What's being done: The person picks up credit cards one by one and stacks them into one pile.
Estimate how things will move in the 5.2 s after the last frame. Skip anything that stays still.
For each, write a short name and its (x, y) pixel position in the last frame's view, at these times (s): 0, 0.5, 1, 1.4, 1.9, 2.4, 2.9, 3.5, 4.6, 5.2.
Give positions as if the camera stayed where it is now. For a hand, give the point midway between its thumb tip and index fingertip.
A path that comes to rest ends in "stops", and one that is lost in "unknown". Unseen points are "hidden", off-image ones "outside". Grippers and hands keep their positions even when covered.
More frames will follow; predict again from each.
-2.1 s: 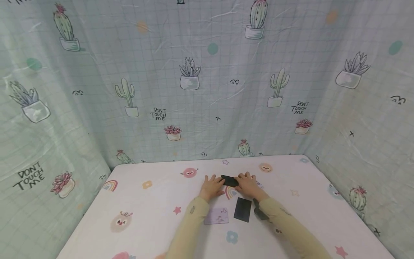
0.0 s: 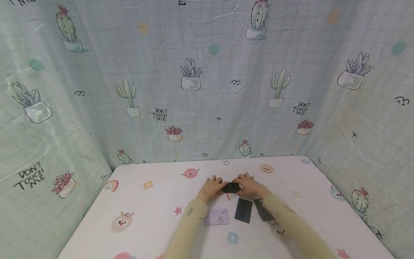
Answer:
black card: (230, 188) (230, 188) (231, 187) (231, 188) (231, 188) (230, 189) (230, 189) (230, 191) (228, 197) (226, 200)
right hand: (234, 189) (233, 189) (234, 190) (233, 189) (234, 190) (234, 190) (234, 191) (234, 192) (233, 199) (231, 202)

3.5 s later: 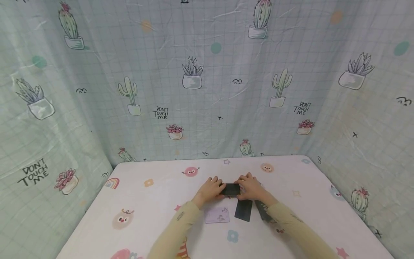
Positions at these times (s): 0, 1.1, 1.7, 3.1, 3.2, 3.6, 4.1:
black card: (230, 189) (229, 195) (226, 199) (221, 208) (220, 209) (219, 214) (219, 215)
left hand: (224, 191) (222, 198) (220, 201) (211, 212) (211, 212) (209, 216) unknown
right hand: (235, 191) (233, 197) (231, 201) (227, 210) (227, 210) (225, 213) (225, 215)

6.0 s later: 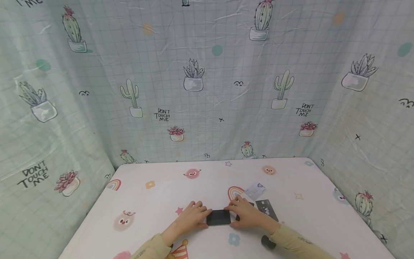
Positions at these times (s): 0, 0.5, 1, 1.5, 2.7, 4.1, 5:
black card: (219, 217) (219, 218) (218, 218) (210, 216) stops
left hand: (209, 221) (209, 221) (209, 220) (209, 219) (230, 220) (244, 219) (238, 219)
right hand: (225, 218) (225, 218) (225, 219) (230, 218) (244, 212) (246, 210) (246, 214)

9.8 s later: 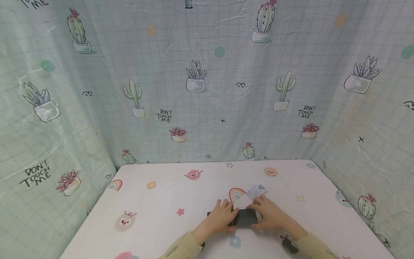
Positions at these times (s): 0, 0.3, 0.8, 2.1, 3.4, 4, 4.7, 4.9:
black card: (246, 217) (245, 217) (240, 218) (226, 220) (219, 219) stops
left hand: (236, 220) (235, 220) (231, 221) (217, 224) (210, 223) stops
right hand: (248, 219) (247, 219) (243, 219) (233, 222) (225, 221) stops

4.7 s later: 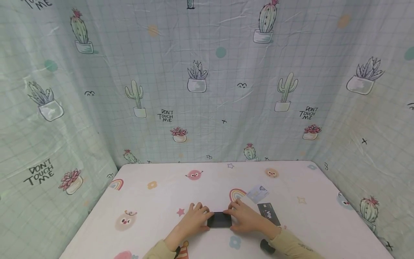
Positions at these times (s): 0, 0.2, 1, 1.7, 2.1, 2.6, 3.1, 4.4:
left hand: (211, 223) (211, 223) (210, 223) (211, 222) (211, 221) (217, 219) (224, 214) (245, 203)
right hand: (225, 221) (225, 221) (225, 221) (225, 221) (226, 221) (232, 217) (242, 214) (261, 203)

